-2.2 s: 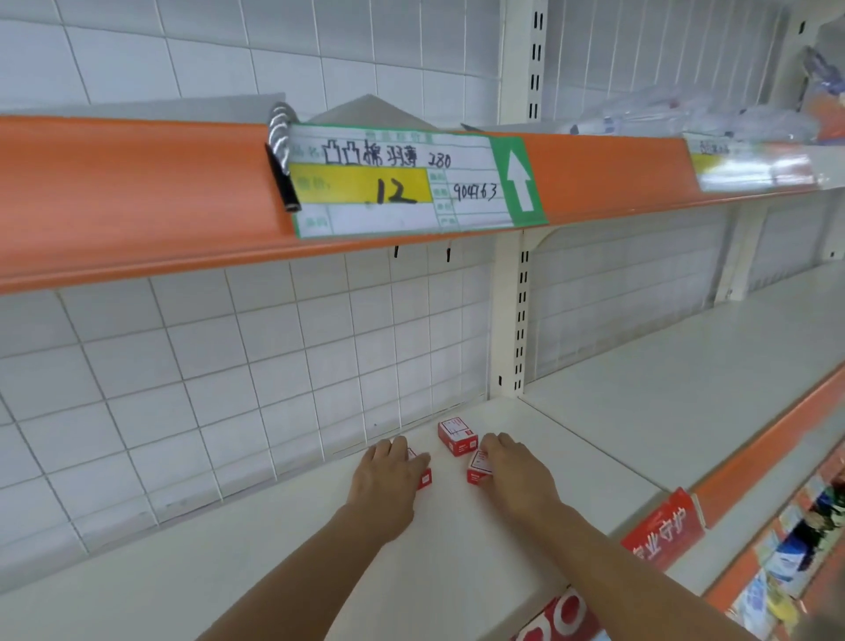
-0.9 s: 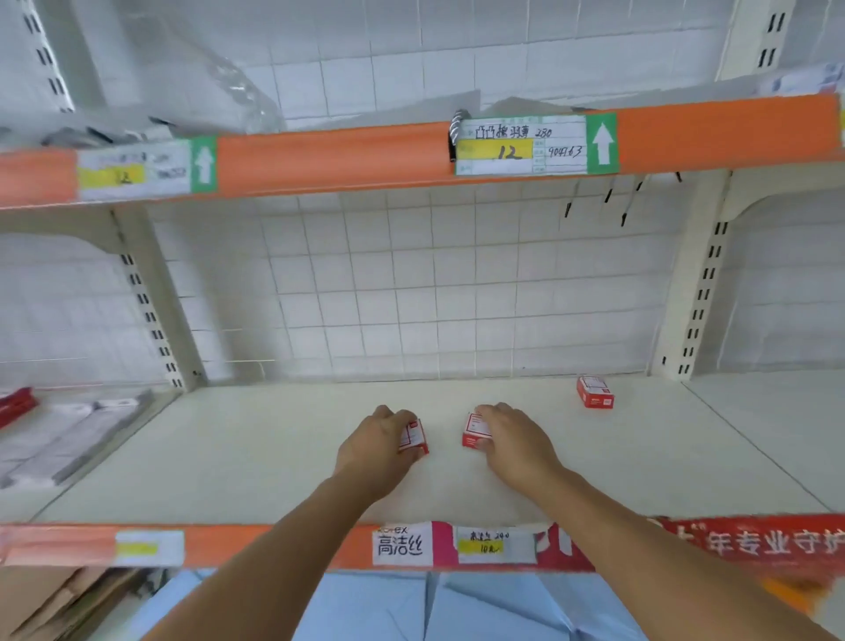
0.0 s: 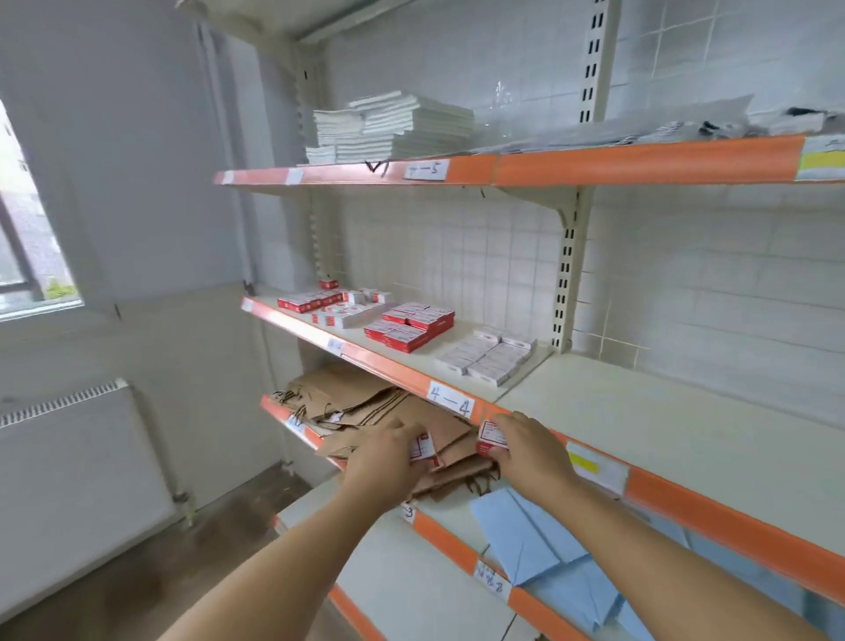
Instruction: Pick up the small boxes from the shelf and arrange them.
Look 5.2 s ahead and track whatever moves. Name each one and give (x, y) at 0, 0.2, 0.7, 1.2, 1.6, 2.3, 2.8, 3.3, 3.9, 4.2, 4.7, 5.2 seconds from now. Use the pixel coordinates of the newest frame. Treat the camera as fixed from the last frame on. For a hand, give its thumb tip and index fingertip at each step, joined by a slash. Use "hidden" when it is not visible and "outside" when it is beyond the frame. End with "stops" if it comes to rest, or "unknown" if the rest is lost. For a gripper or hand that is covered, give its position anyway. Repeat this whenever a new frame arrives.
small red and white box: (422, 448) (366, 447) (299, 394) (274, 362) (262, 333) (293, 295) (323, 288) (328, 290) (327, 290) (326, 289) (326, 289) hidden
small red and white box: (491, 436) (428, 432) (347, 375) (307, 344) (284, 320) (310, 287) (331, 283) (338, 285) (337, 284) (337, 284) (337, 284) hidden
left hand: (429, 454)/(427, 426) (374, 449)/(372, 423) (306, 392)/(304, 374) (279, 358)/(280, 342) (259, 329)/(266, 317) (291, 294)/(295, 281) (317, 287)/(324, 277) (322, 287)/(330, 277) (330, 286)/(340, 276) (344, 287)/(357, 276) (379, 323)/(401, 308) (452, 373)/(484, 358)
right hand: (491, 442)/(488, 419) (427, 436)/(422, 405) (344, 381)/(342, 356) (304, 348)/(303, 328) (281, 322)/(286, 306) (309, 289)/(315, 276) (332, 285)/(338, 275) (341, 288)/(346, 277) (342, 280)/(351, 271) (356, 286)/(368, 276) (392, 331)/(415, 315) (467, 397)/(501, 383)

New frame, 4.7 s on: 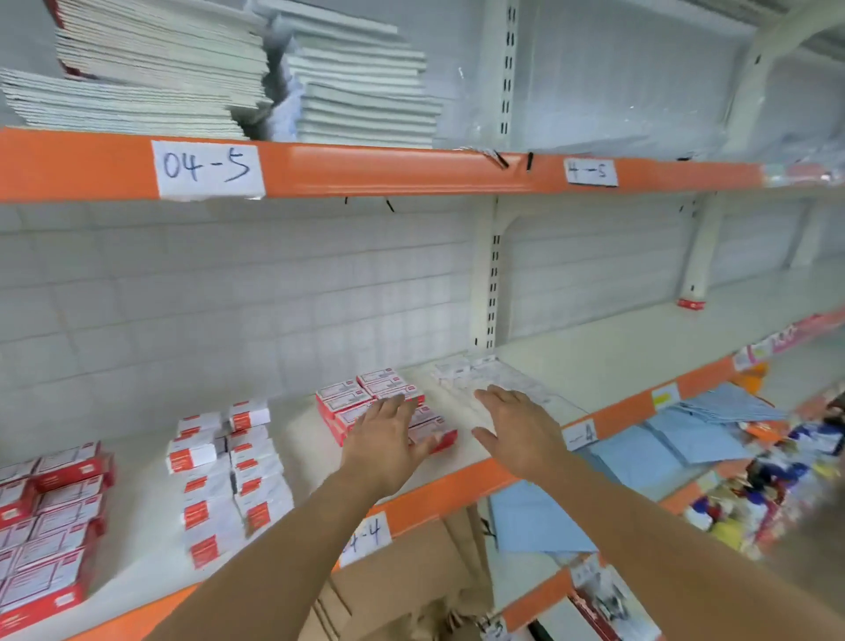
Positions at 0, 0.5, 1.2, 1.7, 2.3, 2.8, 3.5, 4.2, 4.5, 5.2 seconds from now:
small red and white box: (691, 303) (691, 303) (691, 303) (691, 303) (691, 303) (690, 299) (672, 308) (657, 331) (655, 357) (588, 461)
left hand: (436, 427)/(417, 390) (594, 404)/(574, 375) (691, 360)/(677, 342) (754, 334)/(732, 318) (719, 307)/(698, 296) (693, 305)/(671, 297) (675, 312)/(649, 305) (670, 342)/(636, 334) (684, 378)/(643, 370) (657, 497)/(602, 503)
right hand: (471, 421)/(473, 380) (623, 412)/(623, 381) (721, 369)/(728, 348) (786, 331)/(784, 320) (737, 306)/(734, 298) (693, 305)/(687, 294) (679, 307)/(667, 298) (663, 330)/(645, 317) (663, 356)/(641, 340) (600, 458)/(568, 441)

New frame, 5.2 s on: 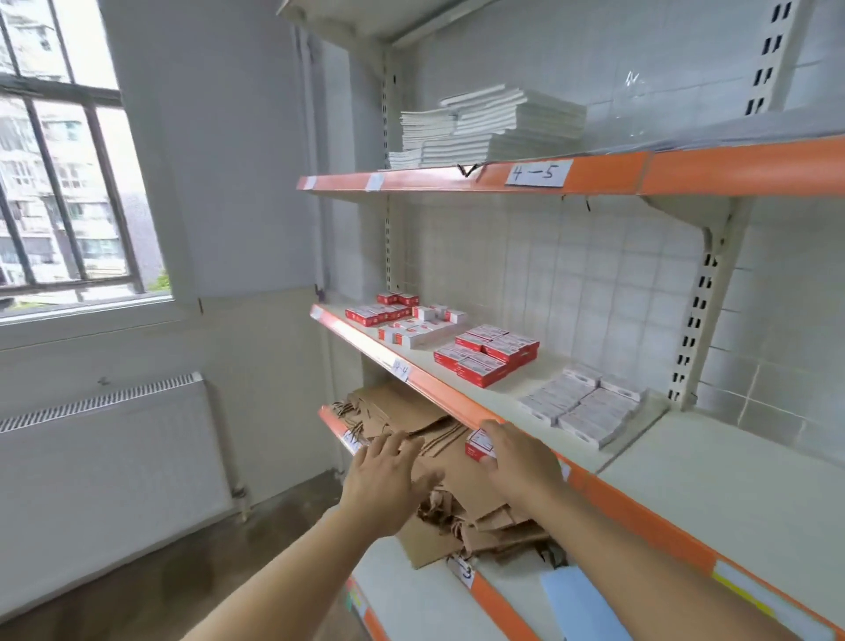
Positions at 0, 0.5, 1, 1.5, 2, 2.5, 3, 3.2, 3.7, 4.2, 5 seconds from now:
small red and white box: (481, 444) (409, 373) (371, 331) (384, 311) (402, 306) stops
small red and white box: hidden hidden (355, 313) (355, 313) (355, 313) (355, 313) (355, 313) (355, 313) (356, 314) (353, 313) (380, 301)
small red and white box: hidden hidden (367, 319) (367, 319) (367, 319) (367, 319) (367, 319) (367, 319) (366, 318) (362, 318) (388, 304)
left hand: (440, 465)/(424, 432) (379, 387)/(366, 371) (330, 342)/(329, 327) (343, 318)/(345, 306) (367, 295)/(371, 288) (386, 297)/(395, 289) (384, 299)/(394, 289) (373, 295)/(380, 293) (356, 318)/(365, 308) (357, 317)/(364, 307) (378, 305)/(387, 295)
right hand: (483, 446)/(478, 414) (407, 373)/(406, 350) (367, 331)/(371, 312) (380, 310)/(385, 297) (400, 304)/(403, 293) (399, 304)/(405, 290) (393, 299)/(402, 289) (386, 299)/(393, 293) (360, 317)/(372, 313) (358, 318)/(370, 311) (387, 303)/(399, 294)

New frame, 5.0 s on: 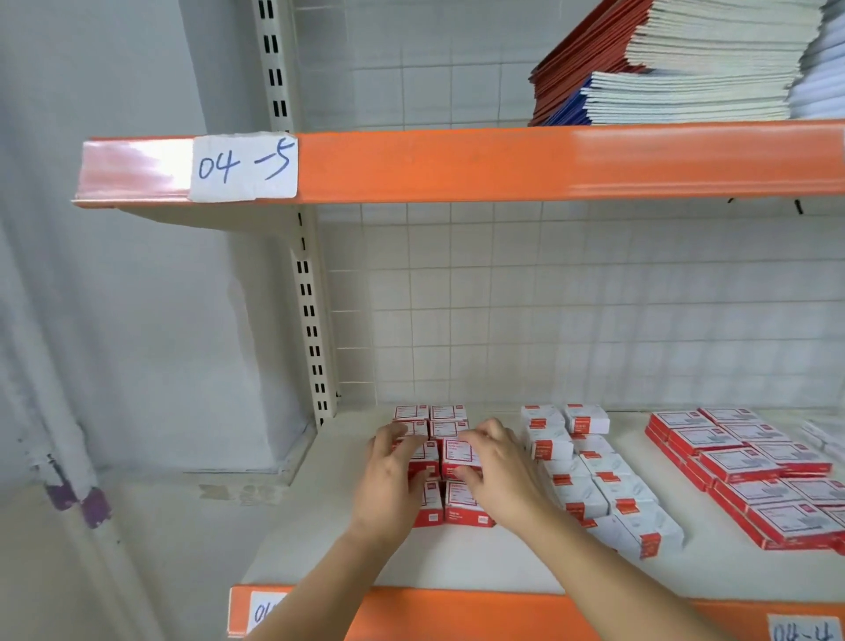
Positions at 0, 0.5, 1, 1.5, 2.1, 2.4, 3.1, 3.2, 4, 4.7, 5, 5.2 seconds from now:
small red and white box: (466, 502) (470, 499) (418, 487) stops
left hand: (416, 468)/(423, 434) (440, 509)/(424, 480) (385, 460)/(393, 470) (408, 465)/(399, 466) (389, 397)/(429, 418) (390, 396)/(433, 417) (443, 527)/(423, 426) (428, 540)/(423, 444) (406, 541)/(417, 460) (397, 437)/(378, 404) (390, 411)/(431, 425) (384, 406)/(423, 417)
right hand: (454, 455)/(454, 420) (461, 499)/(472, 469) (413, 491)/(414, 455) (424, 500)/(434, 475) (473, 393)/(447, 414) (468, 397)/(454, 408) (477, 417)/(486, 402) (475, 428)/(486, 411) (472, 463)/(474, 426) (471, 461)/(487, 424) (459, 453)/(463, 421) (458, 438)/(478, 414)

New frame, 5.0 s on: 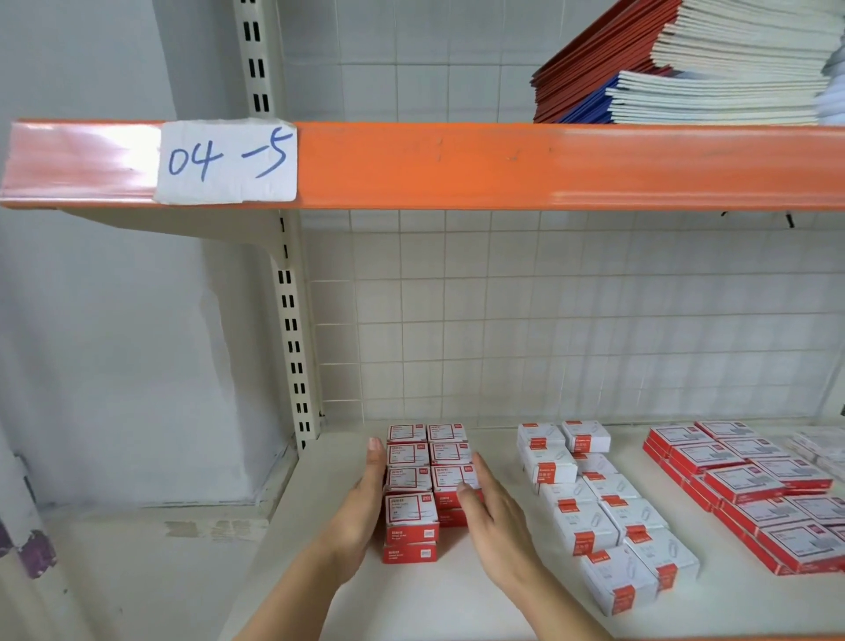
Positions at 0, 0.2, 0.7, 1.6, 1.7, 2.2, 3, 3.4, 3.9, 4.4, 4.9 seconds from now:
small white box with orange label: (618, 579) (618, 579) hidden hidden hidden (624, 580) (585, 500) (577, 484) (575, 482) (571, 479) (582, 476)
small white box with orange label: (661, 558) (661, 558) (661, 558) (661, 558) (661, 558) (661, 558) (671, 563) (668, 490) (590, 455) (583, 456) (594, 448)
left hand: (383, 438)/(427, 451) (377, 432)/(418, 441) (417, 469)/(386, 410) (424, 535)/(392, 438) (423, 532)/(391, 436) (621, 552)/(602, 517) (601, 504)/(584, 461) (587, 485)/(573, 436) (593, 486)/(545, 419) (599, 491)/(542, 415) (607, 485)/(548, 409)
right hand: (458, 481)/(460, 444) (457, 464)/(475, 436) (447, 407)/(458, 397) (414, 396)/(409, 397) (434, 388)/(428, 382) (632, 456)/(620, 442) (659, 584)/(644, 533) (664, 510)/(659, 473) (588, 457)/(576, 414) (589, 469)/(565, 414) (603, 455)/(600, 433)

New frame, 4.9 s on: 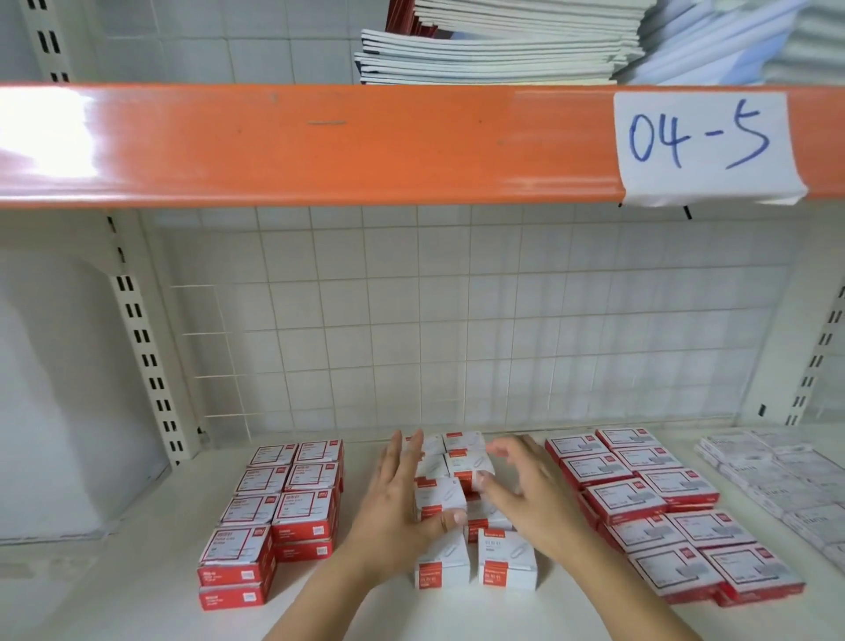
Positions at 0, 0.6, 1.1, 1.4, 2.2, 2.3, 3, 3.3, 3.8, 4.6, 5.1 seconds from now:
small white box with orange label: (507, 559) (512, 510) (482, 499) (482, 499) stops
left hand: (468, 509)/(421, 422) (428, 515)/(411, 484) (419, 511)/(418, 475) (428, 519)/(403, 502) (430, 492)/(400, 455) (428, 490)/(402, 456) (399, 431)/(448, 448) (390, 439)/(443, 452) (409, 451)/(448, 458) (413, 563)/(399, 550) (527, 554)/(509, 531)
right hand: (475, 472)/(478, 447) (519, 532)/(503, 485) (487, 511)/(481, 465) (484, 522)/(496, 463) (478, 480)/(495, 446) (485, 462)/(497, 440) (484, 425)/(456, 436) (496, 432)/(470, 447) (488, 453)/(483, 456) (444, 572)/(450, 557) (533, 523)/(526, 522)

